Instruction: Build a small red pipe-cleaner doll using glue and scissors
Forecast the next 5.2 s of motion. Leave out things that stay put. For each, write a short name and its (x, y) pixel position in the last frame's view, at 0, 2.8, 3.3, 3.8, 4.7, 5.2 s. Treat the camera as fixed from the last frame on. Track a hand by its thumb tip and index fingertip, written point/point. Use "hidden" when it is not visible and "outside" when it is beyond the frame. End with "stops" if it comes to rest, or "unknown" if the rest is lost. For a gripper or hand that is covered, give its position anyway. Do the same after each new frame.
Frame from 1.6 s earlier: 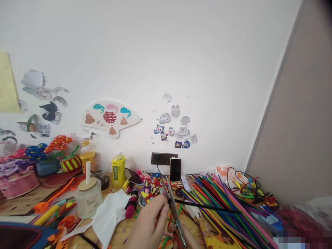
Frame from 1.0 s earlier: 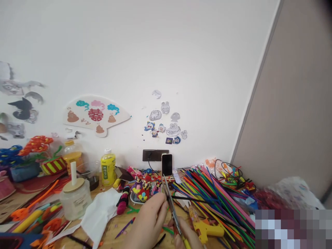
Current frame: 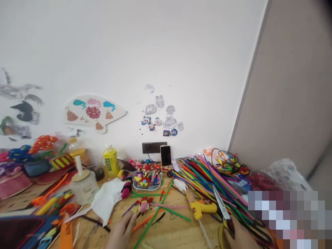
yellow hot glue gun: (198, 207) (198, 207) (198, 207) (198, 207) (208, 195) (230, 196)
small white tissue: (179, 185) (179, 185) (179, 185) (179, 185) (179, 185) (178, 176)

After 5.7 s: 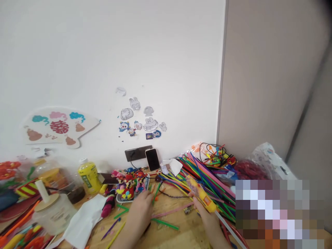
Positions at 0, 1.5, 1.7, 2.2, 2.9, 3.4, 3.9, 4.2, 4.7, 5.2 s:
yellow hot glue gun: (205, 199) (178, 206) (175, 210) (163, 229) (160, 237) (164, 243) (165, 244) (164, 244) (161, 241) (160, 241)
small red and pink pipe-cleaner doll: hidden hidden (136, 210) (133, 225) (138, 232) stops
left hand: (149, 201)/(155, 198) (141, 208)/(147, 196) (140, 212)/(138, 204) (127, 223)/(126, 219) (128, 224)/(134, 219) (131, 225)/(133, 222) stops
right hand: (194, 198)/(194, 191) (168, 209)/(171, 205) (166, 214)/(168, 207) (153, 235)/(153, 224) (148, 248)/(158, 245) outside outside outside outside outside

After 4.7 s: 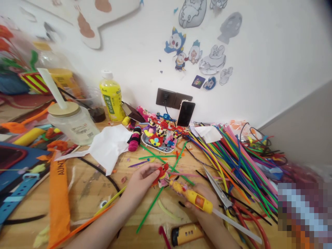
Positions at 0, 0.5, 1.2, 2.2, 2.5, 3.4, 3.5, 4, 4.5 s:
short black pipe cleaner piece: (182, 204) (182, 204) (182, 204) (182, 204) (182, 204) (182, 204) (182, 204) (181, 202) (166, 185)
yellow hot glue gun: (196, 199) (195, 199) (195, 200) (196, 199) (196, 198) (216, 164) (207, 164) (203, 171) (203, 171)
small red and pink pipe-cleaner doll: (162, 176) (162, 176) (163, 176) (161, 177) (161, 177) (159, 169) (158, 167) (163, 175) (165, 179)
left hand: (162, 170)/(162, 167) (163, 171)/(162, 168) (163, 171)/(162, 169) (160, 169)/(161, 167) (160, 169)/(160, 168) (155, 165)/(156, 160) (154, 164)/(154, 160) (162, 169)/(161, 168) (166, 174)/(163, 174)

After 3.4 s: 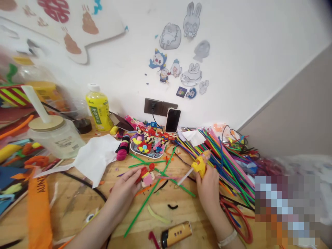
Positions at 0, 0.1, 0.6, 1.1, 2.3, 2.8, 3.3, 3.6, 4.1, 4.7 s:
short black pipe cleaner piece: (173, 207) (173, 207) (171, 205) (156, 190) (159, 187) (157, 189) (155, 188) (156, 188) (154, 185) (159, 179)
yellow hot glue gun: (200, 165) (193, 166) (189, 173) stops
small red and pink pipe-cleaner doll: (148, 176) (147, 174) (152, 180) (154, 185) (154, 184) (154, 184) (154, 184) (154, 184) (152, 183) (154, 180)
left hand: (144, 171)/(145, 167) (143, 171)/(143, 167) (151, 174)/(150, 174) (154, 179)/(152, 179) (152, 178)/(153, 178) (153, 178)/(153, 179) (154, 180)/(154, 180) (154, 180)/(154, 180) (151, 177)/(148, 181) (153, 180)/(148, 182)
right hand: (197, 170)/(201, 164) (195, 170)/(199, 163) (177, 205)/(176, 210) (161, 189)/(160, 193) (163, 185)/(163, 189) (161, 187)/(162, 191) (159, 188)/(160, 191) (159, 186)/(161, 190) (160, 186)/(162, 184) (163, 185)/(161, 177)

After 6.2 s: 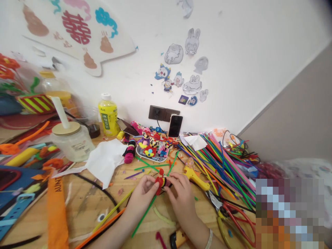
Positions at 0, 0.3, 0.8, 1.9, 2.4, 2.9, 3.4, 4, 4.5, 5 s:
right hand: (168, 186)/(166, 179) (168, 186)/(165, 180) (167, 187)/(165, 181) (168, 190)/(165, 183) (167, 189)/(165, 181) (167, 189)/(164, 182) (168, 191)/(165, 184) (168, 191)/(166, 187) (168, 190)/(165, 183) (168, 190)/(165, 182)

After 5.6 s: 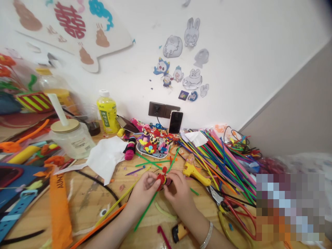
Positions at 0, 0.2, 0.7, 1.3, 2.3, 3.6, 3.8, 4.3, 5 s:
short black pipe cleaner piece: (166, 180) (166, 180) (165, 181) (165, 180) (165, 180) (164, 178) (164, 182) (165, 184) (167, 192)
small red and pink pipe-cleaner doll: (163, 178) (163, 180) (163, 181) (163, 179) (163, 180) (161, 178) (162, 181) (164, 184) (168, 189)
left hand: (164, 179)/(157, 181) (164, 180)/(157, 181) (163, 180)/(156, 181) (165, 181)/(157, 181) (165, 180)/(157, 179) (163, 180)/(161, 174) (165, 180)/(162, 175) (164, 180)/(162, 176) (170, 187)/(168, 183)
right hand: (168, 186)/(165, 180) (168, 186)/(165, 181) (167, 186)/(164, 182) (167, 184)/(165, 181) (168, 185)/(166, 179) (167, 180)/(166, 181) (169, 182)/(167, 190) (244, 149)/(243, 156) (171, 189)/(169, 187)

